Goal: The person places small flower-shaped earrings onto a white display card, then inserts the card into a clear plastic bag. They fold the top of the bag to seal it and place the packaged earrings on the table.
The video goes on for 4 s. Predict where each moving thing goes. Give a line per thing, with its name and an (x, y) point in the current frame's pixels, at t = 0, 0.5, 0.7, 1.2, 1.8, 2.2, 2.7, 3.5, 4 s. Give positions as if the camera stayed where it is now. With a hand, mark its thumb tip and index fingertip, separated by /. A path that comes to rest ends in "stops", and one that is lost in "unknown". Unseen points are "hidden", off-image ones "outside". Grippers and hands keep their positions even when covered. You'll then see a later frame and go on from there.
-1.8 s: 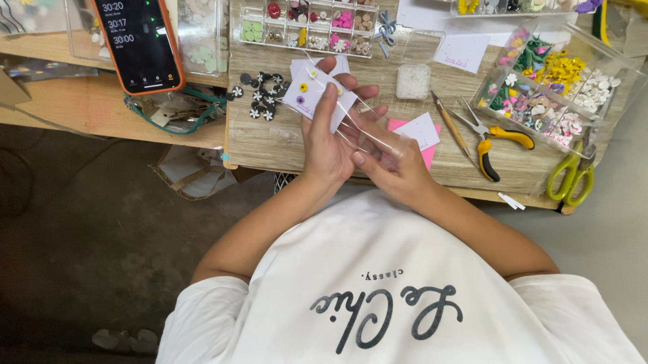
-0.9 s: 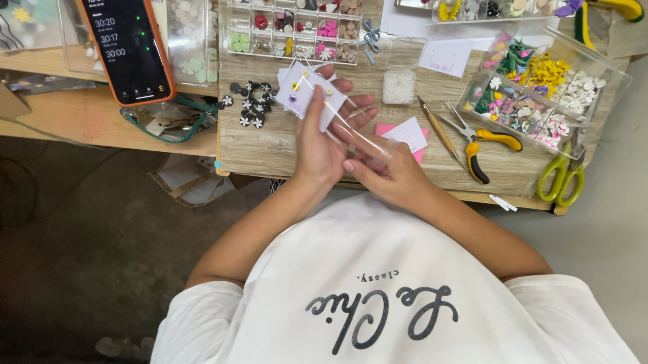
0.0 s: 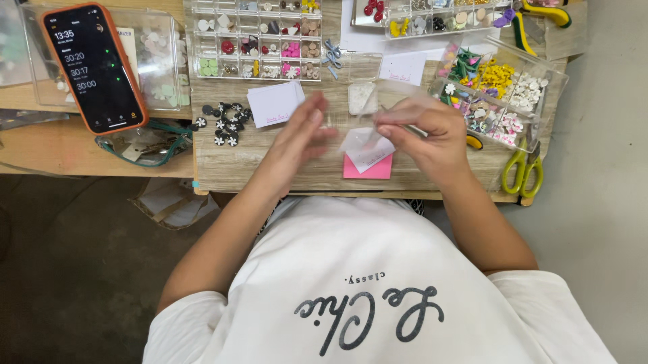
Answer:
white card with flower earrings: (362, 145) (349, 152) (350, 145) (348, 144) (340, 143) (336, 141) (340, 149) (451, 188) (485, 200)
small clear plastic bag: (373, 123) (352, 134) (352, 127) (349, 129) (344, 130) (342, 130) (349, 135) (466, 175) (501, 185)
left hand: (315, 113)/(322, 96) (361, 113)/(363, 81) (343, 92)/(356, 77) (338, 88)/(338, 67) (354, 99)/(358, 74) (350, 95)/(358, 75) (356, 106)/(367, 87) (482, 155)/(498, 149) (515, 163)/(524, 157)
right hand: (376, 128)/(377, 121) (371, 108)/(363, 113) (369, 105)/(365, 104) (361, 106)/(361, 104) (360, 74)/(364, 65) (363, 72)/(365, 69) (379, 75)/(379, 81) (561, 174)/(551, 171) (567, 205)/(562, 175)

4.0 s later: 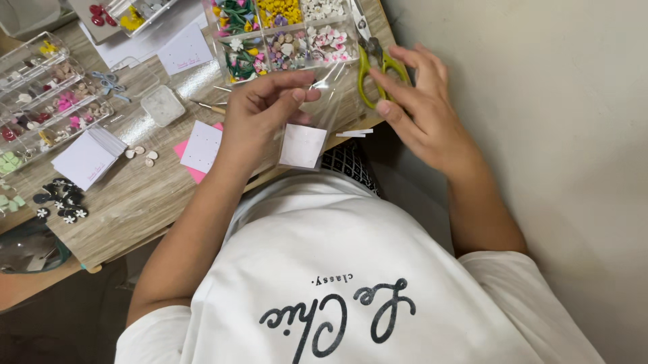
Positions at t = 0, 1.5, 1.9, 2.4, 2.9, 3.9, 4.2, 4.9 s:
white card with flower earrings: (303, 146) (285, 152) (275, 152) (270, 155) (269, 157) (269, 156) (268, 157) (264, 159)
small clear plastic bag: (309, 121) (285, 130) (276, 130) (269, 134) (268, 136) (269, 135) (268, 136) (263, 139)
left hand: (302, 92)/(312, 78) (272, 99)/(277, 80) (258, 97)/(265, 81) (251, 103)/(256, 88) (250, 106)/(255, 89) (251, 105)/(256, 89) (250, 107)/(255, 91) (245, 109)/(250, 93)
right hand: (384, 103)/(371, 72) (340, 150)/(347, 63) (350, 108)/(343, 95) (347, 110)/(344, 99) (384, 127)/(358, 144) (331, 167)/(342, 50) (360, 105)/(366, 108) (361, 124)/(340, 137)

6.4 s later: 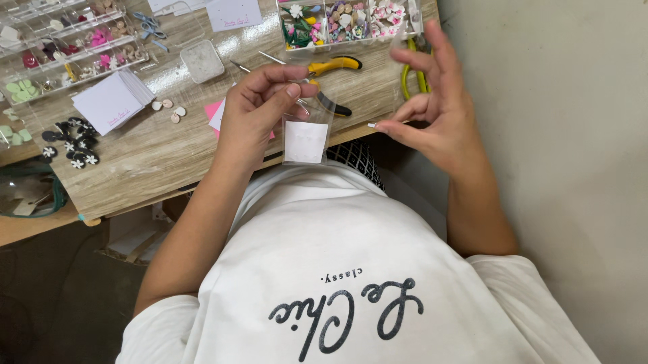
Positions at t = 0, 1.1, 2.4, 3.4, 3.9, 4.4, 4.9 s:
white card with flower earrings: (305, 143) (301, 166) hidden (281, 184) (269, 186) (257, 181) (255, 179)
small clear plastic bag: (308, 122) (303, 149) (312, 173) (289, 164) (273, 166) (258, 163) (255, 162)
left hand: (298, 88)/(303, 74) (290, 119)/(296, 104) (314, 158)/(322, 154) (283, 131)/(289, 122) (264, 126)/(270, 117) (240, 125)/(248, 116) (235, 123)/(244, 115)
right hand: (379, 128)/(438, 29) (373, 172)/(373, 87) (369, 98)/(301, 73) (356, 96)/(311, 106) (335, 109)/(311, 89) (306, 141)/(299, 81) (308, 135)/(313, 74)

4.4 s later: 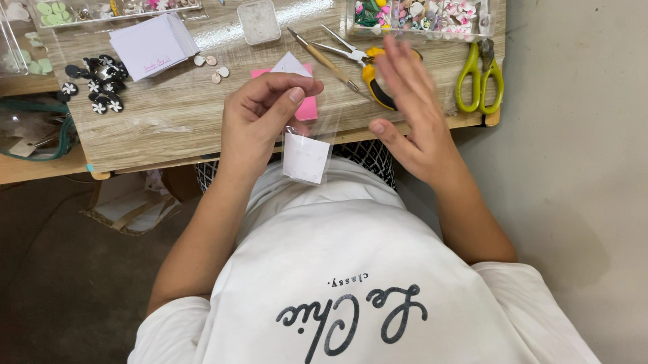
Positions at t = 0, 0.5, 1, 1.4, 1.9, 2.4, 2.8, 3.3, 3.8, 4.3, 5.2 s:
white card with flower earrings: (305, 158) (303, 156) (303, 155) (307, 151) (326, 142) (332, 138) (325, 151) (332, 135) (303, 90) (304, 98) (302, 108)
small clear plastic bag: (310, 139) (307, 136) (308, 135) (311, 132) (327, 129) (332, 122) (325, 149) (332, 135) (304, 96) (305, 102) (302, 110)
left hand: (301, 93)/(310, 85) (296, 89)/(306, 84) (297, 91)/(307, 86) (300, 87)/(308, 80) (334, 116)/(329, 88) (318, 105)/(321, 92) (305, 116)/(363, 131) (318, 132)/(351, 112) (280, 93)/(302, 45) (287, 106)/(296, 61) (260, 107)/(300, 62)
right hand: (373, 122)/(379, 56) (370, 118)/(393, 51) (362, 132)/(352, 100) (360, 137)/(355, 95) (345, 109)/(340, 100) (345, 98)/(345, 88) (334, 113)/(319, 123) (355, 90)/(345, 67) (302, 147)/(316, 127) (316, 128)/(317, 130) (327, 118)/(338, 124)

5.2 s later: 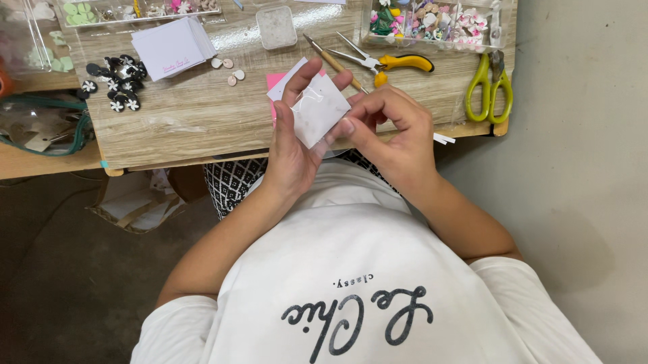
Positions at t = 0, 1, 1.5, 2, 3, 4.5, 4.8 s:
white card with flower earrings: (318, 109) (319, 123) (327, 131) (278, 111) (55, 175) outside outside
small clear plastic bag: (318, 111) (319, 123) (327, 131) (278, 112) (54, 174) outside outside
left hand: (279, 106)/(317, 65) (307, 108)/(337, 80) (319, 114)/(344, 98) (253, 94)/(290, 65) outside outside outside
right hand: (343, 120)/(352, 125) (344, 102)/(353, 109) (347, 88)/(373, 95) (329, 123)/(345, 119) (60, 161)/(45, 144) outside outside

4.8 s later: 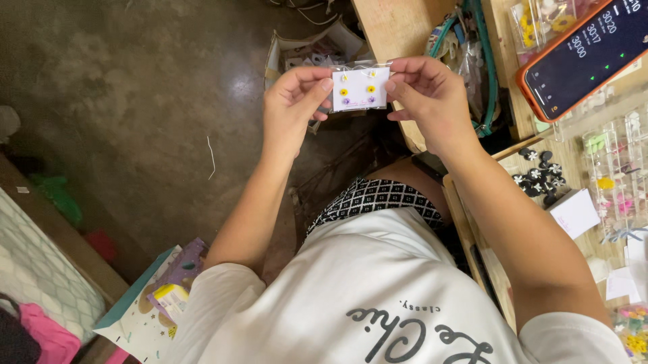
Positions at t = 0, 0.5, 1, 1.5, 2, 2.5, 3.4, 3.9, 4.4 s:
white card with flower earrings: (359, 88) (321, 82) hidden hidden hidden hidden hidden hidden hidden
small clear plastic bag: (359, 87) (321, 82) hidden hidden hidden hidden hidden hidden hidden
stack of white display cards: (574, 213) (574, 213) (574, 213) (574, 213) (574, 213) (574, 213) (583, 222) (588, 225) (583, 223)
left hand: (328, 83)/(330, 75) (298, 73)/(291, 56) (349, 87)/(349, 75) (533, 208)/(542, 197) (613, 236)/(622, 238) (596, 233)/(610, 229) (577, 234)/(586, 231) (583, 241)/(591, 234) (572, 235)/(578, 229)
right hand: (388, 85)/(391, 69) (372, 83)/(383, 42) (420, 126)/(428, 87) (555, 222)/(561, 197) outside (634, 270)/(636, 263) (594, 255)/(594, 243) (602, 255)/(605, 239) (592, 253)/(593, 239)

